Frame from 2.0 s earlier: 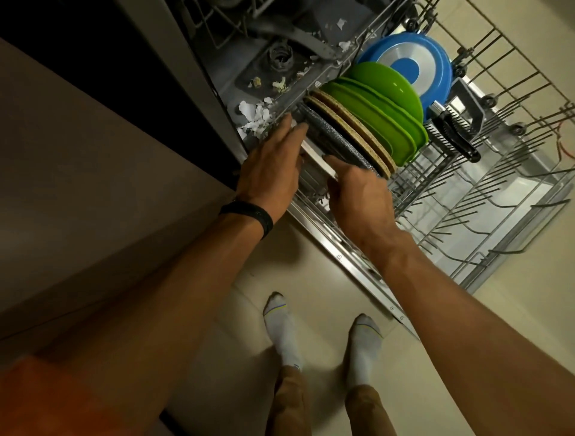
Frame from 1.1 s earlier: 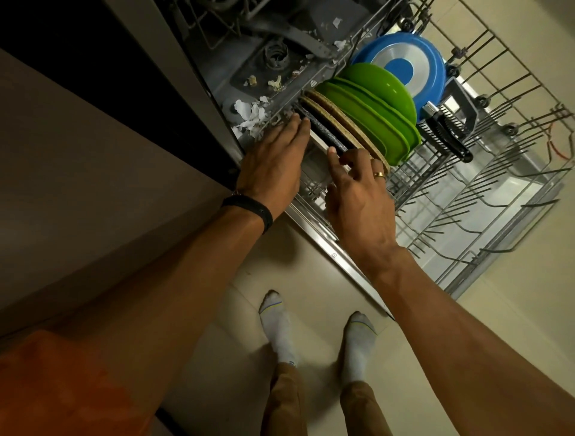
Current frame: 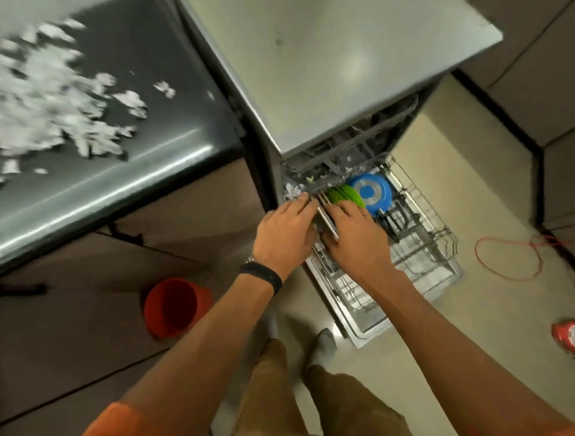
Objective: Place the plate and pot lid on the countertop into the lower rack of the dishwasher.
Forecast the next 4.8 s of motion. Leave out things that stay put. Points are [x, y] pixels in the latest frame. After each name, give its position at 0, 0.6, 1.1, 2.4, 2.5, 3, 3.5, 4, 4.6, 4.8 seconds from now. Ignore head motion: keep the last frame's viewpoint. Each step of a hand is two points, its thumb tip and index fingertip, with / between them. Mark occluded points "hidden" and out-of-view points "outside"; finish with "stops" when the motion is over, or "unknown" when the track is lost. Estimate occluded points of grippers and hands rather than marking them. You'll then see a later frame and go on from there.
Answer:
grey speckled plate: hidden outside outside outside outside outside [242, 237] [315, 229] [307, 225] [308, 225]
left hand: [311, 225]/[316, 199] [2, 262]/outside outside outside outside outside [223, 244]/[227, 225] [293, 229]/[303, 224] [297, 221]/[304, 218] [298, 222]/[305, 217]
right hand: [319, 226]/[325, 202] [33, 264]/[28, 224] outside outside outside [4, 280]/outside [251, 268]/[250, 239] [315, 251]/[314, 232] [314, 236]/[313, 223] [315, 235]/[314, 221]

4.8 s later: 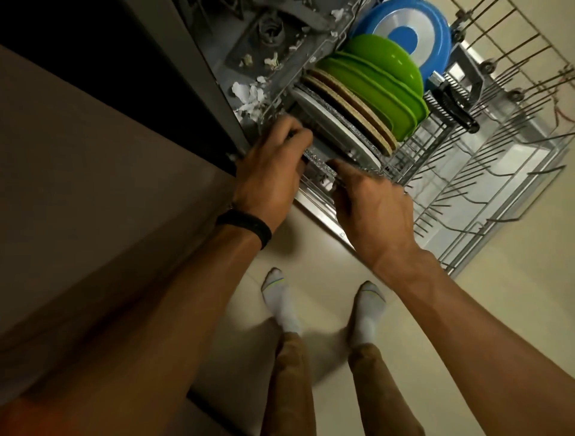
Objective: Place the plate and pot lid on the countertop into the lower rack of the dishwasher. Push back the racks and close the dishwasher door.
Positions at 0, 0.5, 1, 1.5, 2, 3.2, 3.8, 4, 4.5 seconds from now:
grey speckled plate: [319, 165] [323, 146] [324, 142] [329, 140] [329, 140] [329, 140] [329, 140] [329, 140] hidden
lower dishwasher wire rack: [420, 129] [420, 129] [420, 129] [420, 129] [420, 129] [402, 127] [333, 50] [316, 28] [295, 9]
left hand: [291, 164]/[305, 147] [302, 144]/[312, 125] [306, 156]/[314, 115] [311, 168]/[322, 119] [391, 176]/[385, 139] [565, 203]/[536, 194] [443, 132]/[440, 109] [412, 103]/[407, 79] [355, 57]/[356, 33]
right hand: [342, 185]/[331, 152] [341, 163]/[334, 141] [341, 165]/[339, 138] [352, 168]/[342, 142] [428, 169]/[420, 140] [566, 200]/[550, 163] [484, 117]/[462, 79] [449, 89]/[432, 44] [400, 44]/outside

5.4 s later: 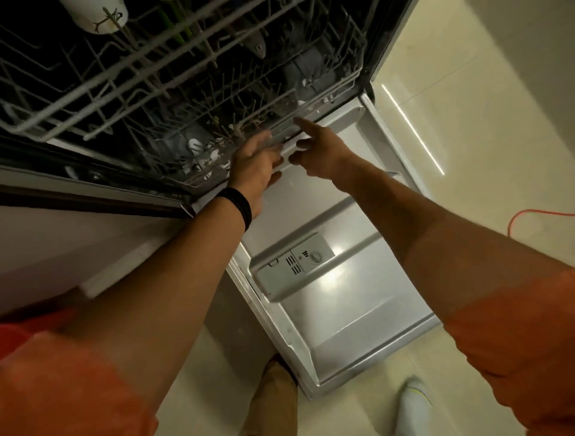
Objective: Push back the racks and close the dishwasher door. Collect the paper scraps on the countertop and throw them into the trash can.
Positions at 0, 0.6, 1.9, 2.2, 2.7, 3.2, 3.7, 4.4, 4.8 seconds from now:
lower dishwasher wire rack: [247, 99] [243, 116] [243, 116] [243, 116] [243, 116] [243, 116] hidden hidden hidden
steel dishwasher door: [328, 247] [328, 247] [347, 256] [353, 260] [377, 256] [344, 110] [277, 19] [263, 47] [263, 47]
left hand: [276, 154]/[271, 132] [390, 341]/[393, 329] [368, 400]/[381, 378] outside/[408, 427] outside unknown
right hand: [296, 162]/[296, 124] [441, 324]/[430, 308] [477, 342]/[434, 342] [560, 384]/[484, 375] outside unknown

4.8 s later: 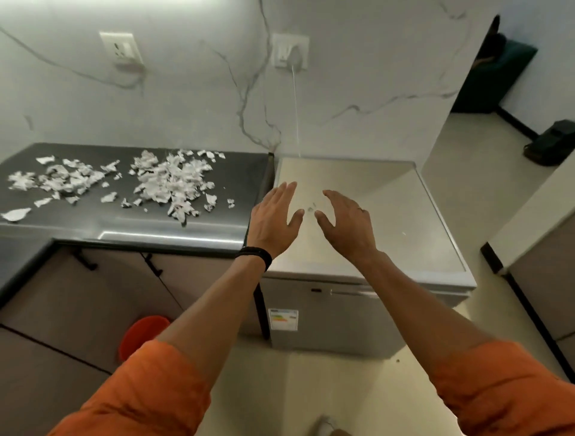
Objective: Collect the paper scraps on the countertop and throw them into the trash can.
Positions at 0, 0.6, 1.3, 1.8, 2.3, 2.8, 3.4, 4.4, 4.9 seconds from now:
left hand: [300, 209]/[292, 183] [276, 97]/[264, 71] [264, 75]/[256, 54] [271, 82]/[266, 62] [275, 135]/[271, 117] [283, 241]/[281, 223] [275, 293]/[282, 252] [276, 284]/[278, 254] [278, 296]/[278, 255]
right hand: [319, 211]/[327, 193] [288, 106]/[293, 83] [271, 82]/[273, 70] [270, 88]/[274, 69] [282, 139]/[287, 120] [308, 247]/[310, 227] [314, 305]/[321, 255] stops

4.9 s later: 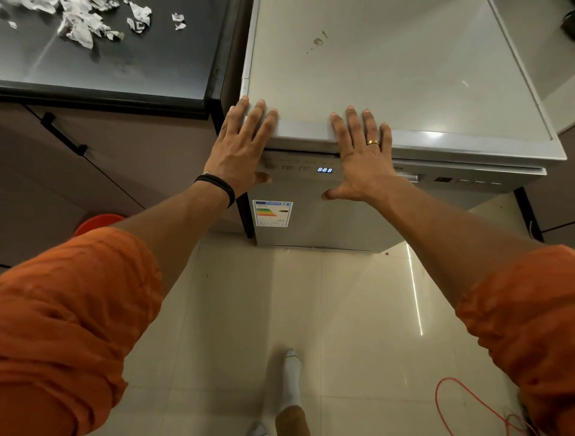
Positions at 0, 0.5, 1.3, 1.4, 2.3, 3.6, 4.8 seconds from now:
handful of white paper scraps: [179, 21] [179, 21] [179, 21] [179, 21] [179, 21] [179, 21] [107, 41]
left hand: [269, 180]/[269, 110] [270, 179]/[271, 110] [275, 186]/[270, 107] [279, 185]/[272, 105] outside/[95, 10] outside outside
right hand: [323, 195]/[337, 112] [323, 196]/[338, 112] [322, 198]/[341, 111] [324, 198]/[340, 109] [142, 48]/[170, 44] outside outside

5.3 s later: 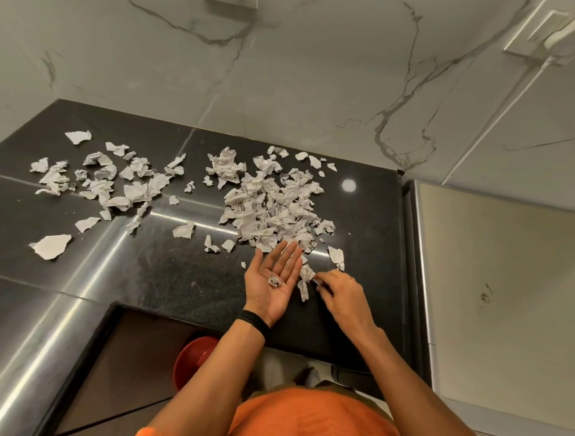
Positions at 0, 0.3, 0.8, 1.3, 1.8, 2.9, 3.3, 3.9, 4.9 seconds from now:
handful of white paper scraps: [275, 281] [282, 285] [291, 280] [300, 272] [300, 274] [278, 285] [256, 293] [255, 290] [238, 291]
left hand: [264, 251]/[288, 251] [276, 252]/[297, 252] [287, 253]/[310, 255] [300, 250]/[321, 250] [300, 250]/[317, 248] [274, 264]/[291, 257] [249, 270]/[268, 266] [244, 268]/[263, 269] [224, 271]/[243, 269]
right hand: [317, 286]/[314, 274] [305, 279]/[307, 269] [332, 281]/[335, 270] [306, 279]/[307, 259] [342, 270]/[340, 266] [292, 291]/[293, 264] [308, 292]/[307, 283] [300, 278]/[301, 263] [280, 278]/[281, 276]

